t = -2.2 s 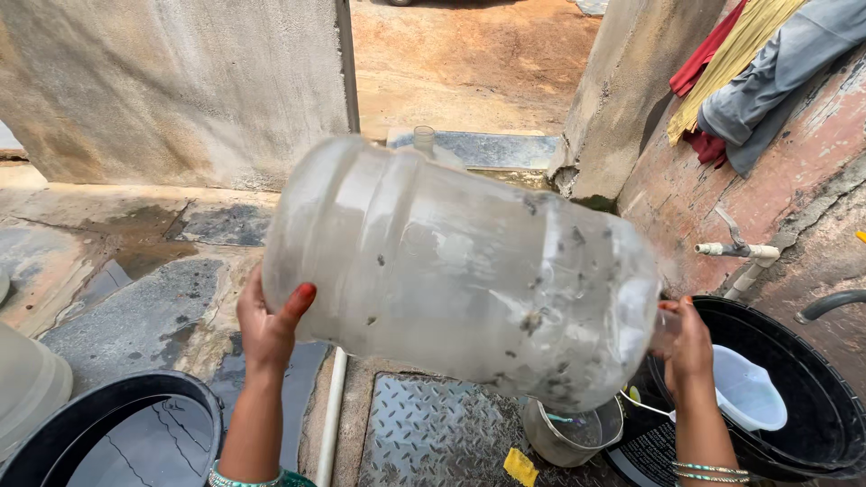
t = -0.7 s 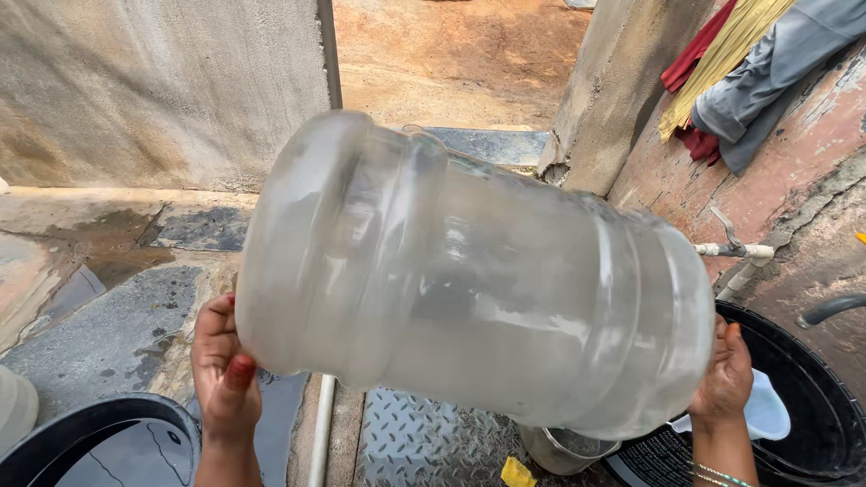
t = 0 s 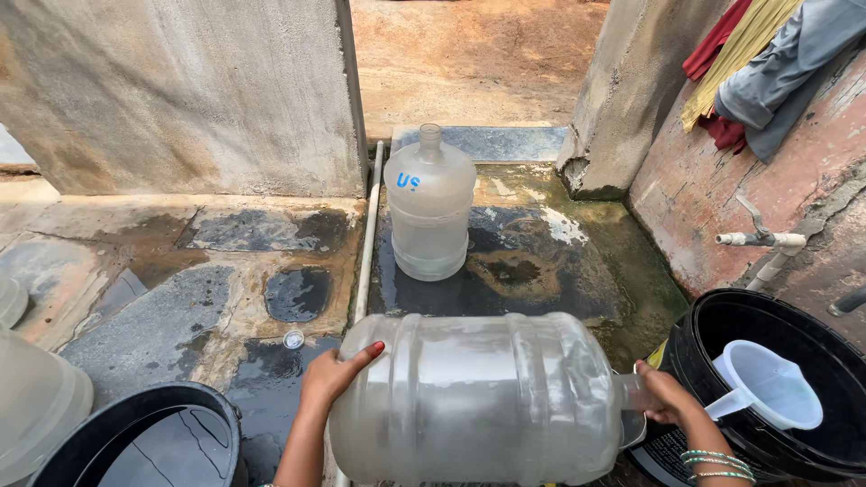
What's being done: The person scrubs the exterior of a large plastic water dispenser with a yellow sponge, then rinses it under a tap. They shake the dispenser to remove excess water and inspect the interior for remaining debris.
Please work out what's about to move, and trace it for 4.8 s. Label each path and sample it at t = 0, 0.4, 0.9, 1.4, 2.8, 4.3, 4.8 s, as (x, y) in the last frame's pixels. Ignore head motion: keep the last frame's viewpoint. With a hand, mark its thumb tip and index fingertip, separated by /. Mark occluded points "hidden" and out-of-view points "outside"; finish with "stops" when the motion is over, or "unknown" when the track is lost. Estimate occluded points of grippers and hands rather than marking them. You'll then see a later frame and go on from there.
large clear plastic water jug: (476, 398) (492, 323) (476, 366) (491, 304) (474, 306) (465, 381) (504, 266)
left hand: (381, 348)/(349, 359) (327, 369)/(304, 303) (363, 338)/(347, 326) (354, 346)/(323, 294) (299, 348)/(294, 298) (367, 344)/(328, 340) (355, 359)/(294, 275)
right hand: (638, 357)/(636, 386) (702, 318)/(669, 315) (655, 339)/(634, 356) (735, 312)/(701, 308) (716, 335)/(693, 323) (642, 358)/(628, 382) (748, 309)/(714, 293)

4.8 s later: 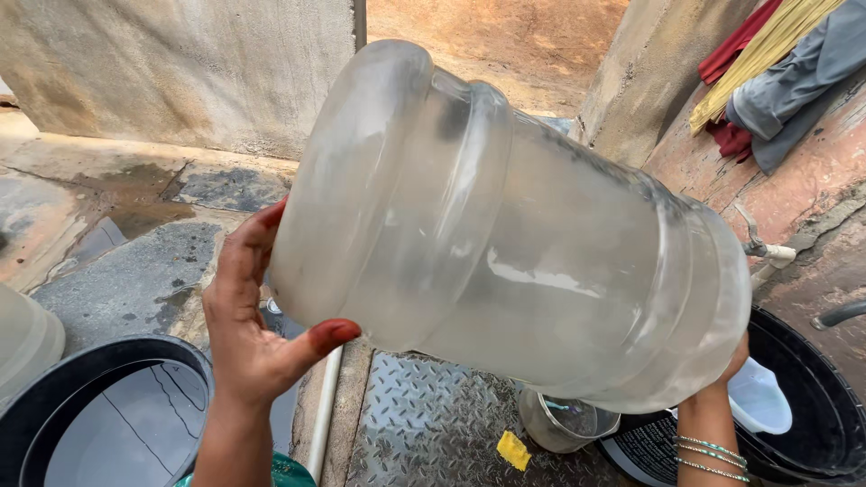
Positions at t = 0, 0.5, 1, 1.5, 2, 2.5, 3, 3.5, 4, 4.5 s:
large clear plastic water jug: (503, 241) (447, 364) (490, 259) (442, 349) (478, 263) (448, 348) (480, 270) (477, 302) (463, 298) (504, 255)
left hand: (348, 319)/(288, 226) (360, 294)/(327, 307) (356, 328)/(304, 232) (352, 283)/(322, 299) (348, 341)/(253, 221) (343, 298)/(316, 302) (347, 312)/(308, 243) (324, 284)/(324, 259) (363, 276)/(330, 257) (306, 284)/(294, 225)
right hand: (731, 306)/(700, 289) (610, 337)/(598, 353) (688, 298)/(655, 288) (603, 327)/(591, 353) (675, 310)/(649, 296) (614, 333)/(607, 341) (684, 324)/(663, 312) (682, 312)/(657, 316) (637, 329)/(614, 339) (733, 324)/(708, 300)

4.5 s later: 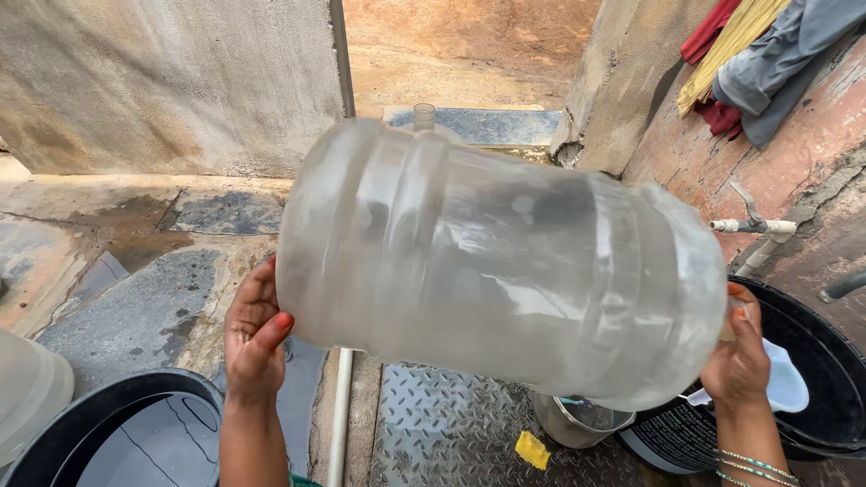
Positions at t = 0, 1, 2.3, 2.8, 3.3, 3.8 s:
large clear plastic water jug: (498, 264) (493, 259) (484, 288) (486, 286) (497, 279) (476, 272)
left hand: (298, 318)/(284, 258) (302, 350)/(273, 267) (363, 344)/(316, 280) (295, 313)/(300, 276) (363, 358)/(322, 282) (258, 316)/(266, 263)
right hand: (742, 309)/(714, 286) (742, 303)/(712, 279) (685, 297)/(657, 298) (699, 295)/(679, 287) (684, 302)/(657, 300) (707, 291)/(686, 285)

